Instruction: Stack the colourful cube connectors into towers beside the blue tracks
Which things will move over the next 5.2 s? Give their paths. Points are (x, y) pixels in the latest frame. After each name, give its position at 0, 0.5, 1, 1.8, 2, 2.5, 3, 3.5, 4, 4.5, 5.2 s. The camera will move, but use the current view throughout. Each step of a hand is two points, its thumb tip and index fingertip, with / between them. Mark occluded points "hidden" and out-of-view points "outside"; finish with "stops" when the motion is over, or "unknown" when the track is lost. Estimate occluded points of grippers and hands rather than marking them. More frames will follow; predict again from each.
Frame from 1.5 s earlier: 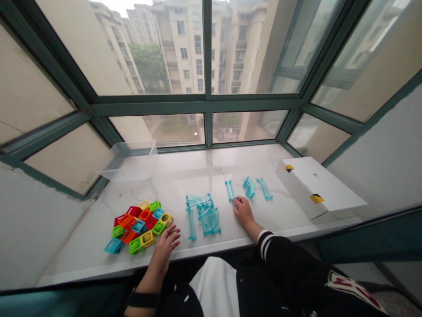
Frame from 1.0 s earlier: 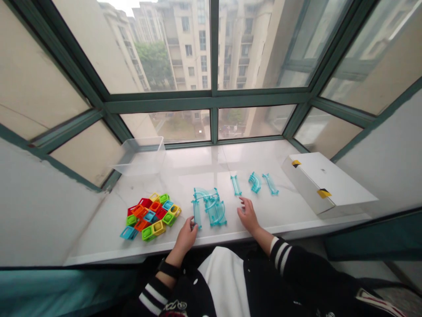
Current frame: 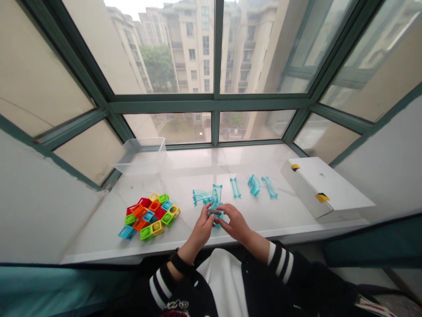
straight translucent blue track: (213, 211) (221, 214) (240, 198) (235, 185) stops
left hand: (214, 214)/(213, 205) (220, 217)/(219, 215) (199, 222)/(198, 215) stops
right hand: (217, 219)/(214, 211) (225, 217)/(220, 213) (248, 208)/(242, 204) (241, 195)/(236, 190) stops

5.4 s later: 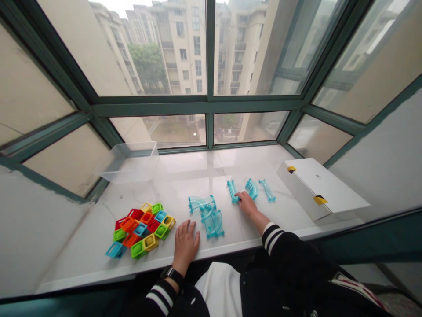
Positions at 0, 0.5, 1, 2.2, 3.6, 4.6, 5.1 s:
wavy translucent blue track: (200, 201) (200, 201) (200, 201) (205, 208) (233, 196) (270, 185) (268, 186)
curved translucent blue track: hidden hidden (195, 208) (195, 208) (197, 220) stops
right hand: (241, 201)/(234, 196) (241, 201)/(235, 196) (234, 222)/(230, 219) (214, 210)/(213, 204) (239, 215)/(234, 209) (268, 188)/(274, 189) (266, 194)/(273, 192)

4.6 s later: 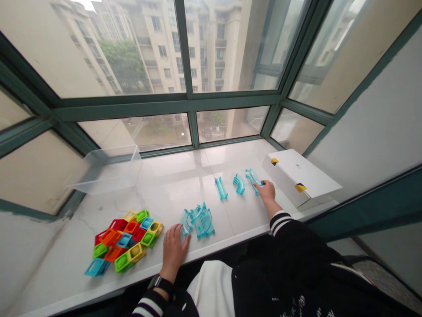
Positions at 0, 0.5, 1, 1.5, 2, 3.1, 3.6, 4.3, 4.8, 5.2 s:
curved translucent blue track: (186, 221) (186, 220) (185, 221) (177, 220) (197, 218) (211, 212) (245, 179) (240, 180) stops
left hand: (187, 234)/(183, 225) (188, 234)/(183, 226) (186, 234)/(183, 227) (177, 233)/(174, 225) (188, 222)/(183, 216) (202, 217)/(202, 219) (183, 227)/(183, 222) stops
right hand: (254, 182)/(261, 182) (253, 188)/(259, 185) (258, 191)/(264, 187) (233, 213)/(231, 212) (212, 223)/(209, 217) (219, 220)/(217, 222) (250, 189)/(248, 190) (245, 188)/(243, 188) stops

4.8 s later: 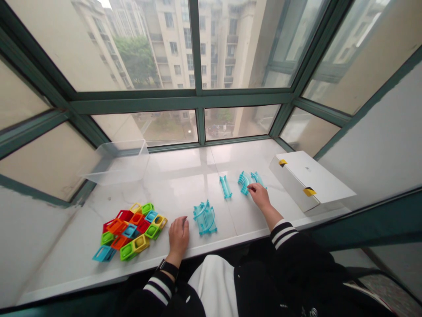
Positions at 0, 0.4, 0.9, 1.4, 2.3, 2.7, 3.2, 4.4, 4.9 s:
curved translucent blue track: (210, 220) (210, 220) (210, 220) (210, 220) (207, 221) (210, 217) (206, 217) (249, 177) (246, 177)
left hand: (185, 222)/(187, 218) (185, 222)/(187, 219) (185, 222)/(187, 219) (186, 222)/(187, 219) (192, 224)/(191, 215) (190, 223)/(187, 216) (203, 218)/(204, 220) (186, 221)/(187, 218) (185, 222)/(188, 221)
right hand: (249, 189)/(247, 188) (249, 190)/(246, 187) (250, 191)/(247, 186) (251, 192)/(250, 183) (212, 226)/(207, 222) (216, 216)/(217, 219) (212, 219)/(210, 213) (252, 186)/(251, 185) (249, 185)/(248, 184)

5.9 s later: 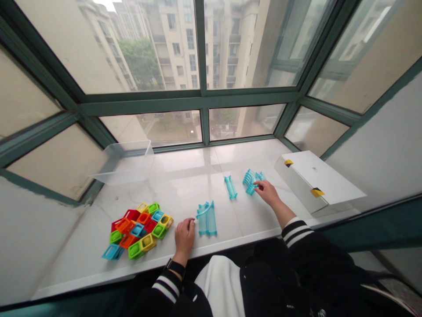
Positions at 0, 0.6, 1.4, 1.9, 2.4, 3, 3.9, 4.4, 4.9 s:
curved translucent blue track: (205, 211) (205, 211) (204, 212) (207, 214) (223, 216) (222, 213) (236, 187) (254, 177) (253, 178)
left hand: (191, 222)/(194, 221) (192, 222)/(194, 221) (198, 224)/(196, 217) (198, 225)/(196, 217) (196, 226)/(196, 218) (206, 225)/(207, 217) (239, 211)/(241, 197) (257, 193)/(253, 179) (254, 195)/(251, 181)
right hand: (255, 188)/(253, 186) (257, 189)/(254, 185) (213, 219)/(207, 212) (214, 216)/(212, 214) (233, 217)/(227, 216) (225, 228)/(223, 223) (244, 199)/(243, 197) (257, 184)/(256, 183) (257, 184)/(256, 184)

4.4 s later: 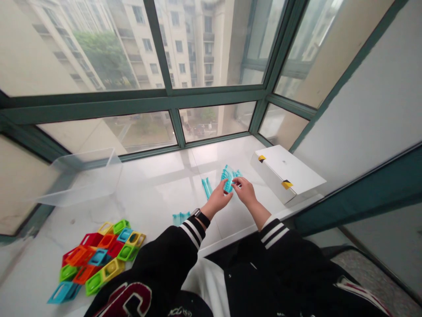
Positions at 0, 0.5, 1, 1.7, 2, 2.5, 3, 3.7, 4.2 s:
straight translucent blue track: (185, 217) (185, 217) (185, 217) (185, 217) (185, 217) (185, 217) (185, 217) (185, 217) (188, 230)
left hand: (233, 193)/(229, 179) (231, 195)/(228, 181) (227, 195)/(226, 183) (208, 201)/(210, 200) (203, 201)/(205, 199) (202, 200)/(203, 199) (169, 171)/(176, 177) (178, 211)/(179, 211) (182, 245)/(185, 235)
right hand: (233, 184)/(233, 183) (233, 184)/(232, 184) (233, 184)/(232, 180) (169, 256)/(169, 238) (161, 268)/(160, 254) (151, 282)/(163, 267) (157, 305)/(168, 291) (177, 254)/(179, 254) (197, 245)/(194, 240)

